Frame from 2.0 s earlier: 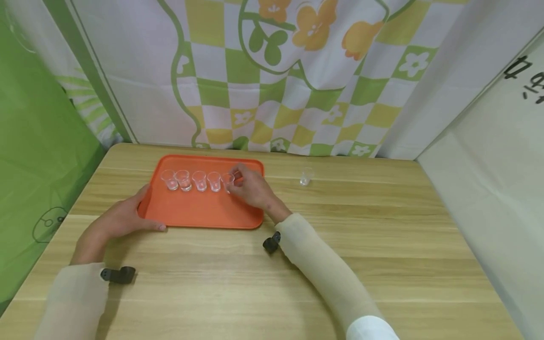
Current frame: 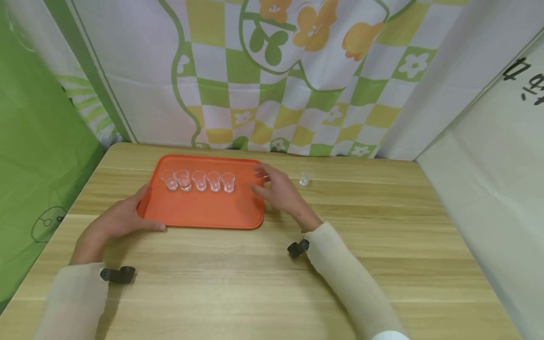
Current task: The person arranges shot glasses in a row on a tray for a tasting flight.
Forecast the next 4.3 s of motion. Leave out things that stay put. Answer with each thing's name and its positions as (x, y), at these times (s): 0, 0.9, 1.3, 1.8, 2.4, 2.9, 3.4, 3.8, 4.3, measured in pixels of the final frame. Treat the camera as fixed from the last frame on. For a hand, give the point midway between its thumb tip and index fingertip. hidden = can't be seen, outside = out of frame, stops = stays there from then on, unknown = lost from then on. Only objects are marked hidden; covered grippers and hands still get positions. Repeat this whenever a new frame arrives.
right hand: (256, 177) (295, 180) (306, 175) stops

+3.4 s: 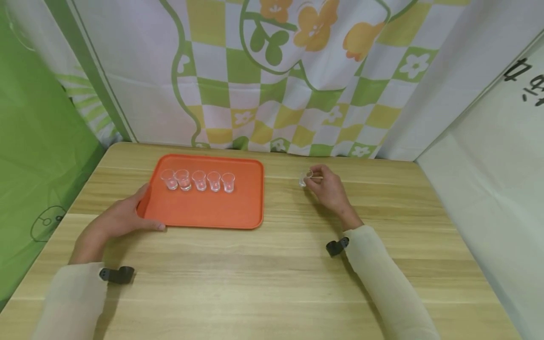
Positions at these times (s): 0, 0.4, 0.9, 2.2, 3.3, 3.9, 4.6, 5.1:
clear shot glass: (305, 179) (304, 179) (304, 179) (291, 182) (270, 182) (257, 183) (247, 184) (243, 185)
right hand: (311, 175) (310, 176) (310, 176) (296, 178) (276, 177) (261, 182) (253, 183) (249, 184)

